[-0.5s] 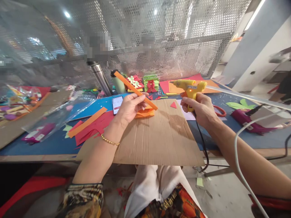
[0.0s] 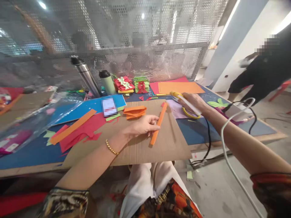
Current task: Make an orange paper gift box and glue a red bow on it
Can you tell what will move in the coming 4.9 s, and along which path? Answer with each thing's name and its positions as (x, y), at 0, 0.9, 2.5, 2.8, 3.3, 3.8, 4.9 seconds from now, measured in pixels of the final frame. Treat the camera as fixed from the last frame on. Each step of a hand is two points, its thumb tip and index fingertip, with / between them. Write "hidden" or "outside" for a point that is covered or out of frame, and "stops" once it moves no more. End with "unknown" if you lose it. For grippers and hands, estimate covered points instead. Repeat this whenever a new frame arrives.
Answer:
long orange paper strip: (158, 124) (154, 106) (161, 98) (162, 98) (165, 99) (164, 105) (158, 91)
folded orange paper box: (135, 112) (135, 112) hidden (137, 115) (142, 103) (145, 100) (140, 104)
left hand: (158, 128)/(159, 122) (154, 114)/(152, 113) unknown
right hand: (176, 100)/(177, 101) (157, 97)/(159, 105) (152, 90)/(154, 97) (152, 90)/(154, 96) (151, 95)/(155, 96) (145, 102)/(154, 103) (153, 90)/(158, 101)

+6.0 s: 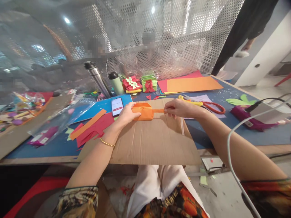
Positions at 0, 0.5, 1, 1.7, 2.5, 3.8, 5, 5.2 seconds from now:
long orange paper strip: (158, 111) (156, 113) (169, 108) (177, 88) (161, 90) (161, 90) (175, 83) (175, 83)
folded orange paper box: (143, 111) (146, 113) (148, 113) (149, 115) (146, 113) (143, 114) (145, 127) (145, 127)
left hand: (137, 113)/(133, 103) (150, 110)/(149, 108) (147, 112)/(146, 114) (150, 108)/(150, 108) (143, 101)/(142, 109) (136, 106)/(136, 101) (145, 116)/(148, 109) (145, 117)/(147, 111)
right hand: (161, 110)/(164, 114) (160, 111)/(160, 117) (171, 84)/(170, 89) (146, 104)/(149, 108) (149, 106)/(156, 111) (150, 110)/(153, 110) (152, 105)/(155, 104) (153, 105)/(155, 104)

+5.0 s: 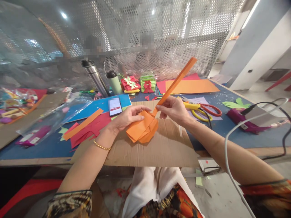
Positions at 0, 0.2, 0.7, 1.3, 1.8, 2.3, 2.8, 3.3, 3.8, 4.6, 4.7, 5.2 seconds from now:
long orange paper strip: (175, 85) (175, 84) (170, 92) (170, 88) (173, 88) (162, 96) (153, 96) (150, 98) (148, 96) (151, 98) stops
yellow hot glue gun: (190, 106) (190, 106) (190, 106) (190, 106) (190, 106) (190, 106) (183, 104) (182, 104) (169, 105) (159, 119) stops
folded orange paper box: (143, 128) (143, 128) (145, 130) (143, 133) (145, 135) (143, 135) (142, 131) (140, 129) (139, 128) (140, 131) stops
left hand: (143, 117)/(146, 109) (143, 118)/(145, 112) (145, 121)/(146, 114) (148, 117)/(142, 116) (151, 113)/(146, 118) (154, 117)/(144, 118) (149, 113)/(142, 115) (143, 110)/(138, 115) stops
right hand: (151, 105)/(154, 105) (152, 105)/(154, 105) (153, 108)/(154, 108) (149, 110)/(152, 109) (149, 108)/(151, 108) (144, 116)/(149, 117) (185, 101)/(184, 101) (181, 105)/(182, 101) (164, 109)/(168, 109) (156, 124)/(160, 123) stops

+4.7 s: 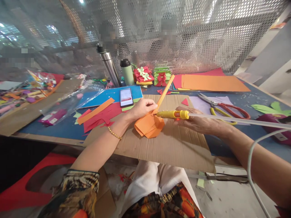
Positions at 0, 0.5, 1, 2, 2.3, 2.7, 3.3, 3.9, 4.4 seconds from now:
long orange paper strip: (165, 92) (166, 92) (166, 93) (166, 92) (167, 92) (166, 92) (164, 93) (177, 87) (200, 85)
yellow hot glue gun: (175, 115) (175, 113) (174, 114) (176, 113) (175, 114) (176, 114) (206, 95) (218, 102) (218, 102)
folded orange paper box: (150, 125) (149, 125) (149, 126) (150, 125) (150, 126) (149, 125) (148, 124) (155, 128) (155, 129)
left hand: (153, 104)/(149, 109) (154, 104)/(149, 110) (154, 104)/(149, 110) (154, 105)/(149, 110) (154, 105)/(149, 110) (154, 104)/(149, 110) (154, 104)/(150, 109) (166, 107)/(156, 111) (164, 108)/(158, 112)
right hand: (169, 119)/(171, 120) (169, 119)/(171, 119) (168, 120)/(171, 120) (169, 119)/(172, 119) (169, 119)/(171, 119) (169, 118)/(172, 119) (204, 99)/(205, 95) (161, 103)/(165, 108) (172, 100)/(174, 104)

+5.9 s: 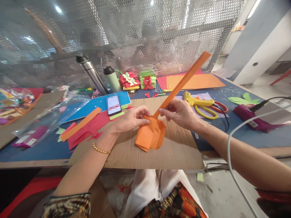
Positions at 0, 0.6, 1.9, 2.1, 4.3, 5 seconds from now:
long orange paper strip: (182, 84) (176, 86) (172, 90) (172, 90) (170, 88) (169, 89)
left hand: (148, 121)/(144, 116) (148, 122)/(144, 116) (148, 122)/(145, 117) (148, 122)/(145, 117) (155, 121)/(147, 118) (158, 124)/(146, 122)
right hand: (152, 108)/(157, 112) (154, 111)/(156, 114) (149, 113)/(157, 118) (149, 114)/(157, 118) (151, 121)/(157, 123) (152, 123)/(157, 124)

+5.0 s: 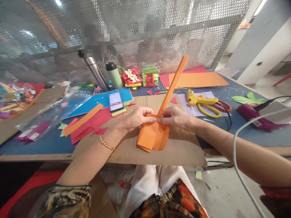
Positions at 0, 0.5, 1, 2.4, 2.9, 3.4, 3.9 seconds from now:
long orange paper strip: (173, 85) (172, 85) (172, 120) (149, 133) (149, 132) (148, 130) (147, 130)
folded orange paper box: (153, 134) (152, 132) (150, 127) (147, 121) (147, 120) (146, 118) (144, 118)
left hand: (160, 120)/(149, 119) (156, 119)/(149, 118) (149, 114)/(146, 114) (143, 109)/(141, 110) (141, 107)/(140, 108) (139, 105)/(137, 105) (139, 106)/(140, 105)
right hand: (154, 120)/(160, 121) (156, 102)/(164, 107) (153, 116)/(151, 119) (149, 126)/(145, 128) (149, 126)/(142, 126) (146, 130)/(142, 128) (147, 128)/(149, 131)

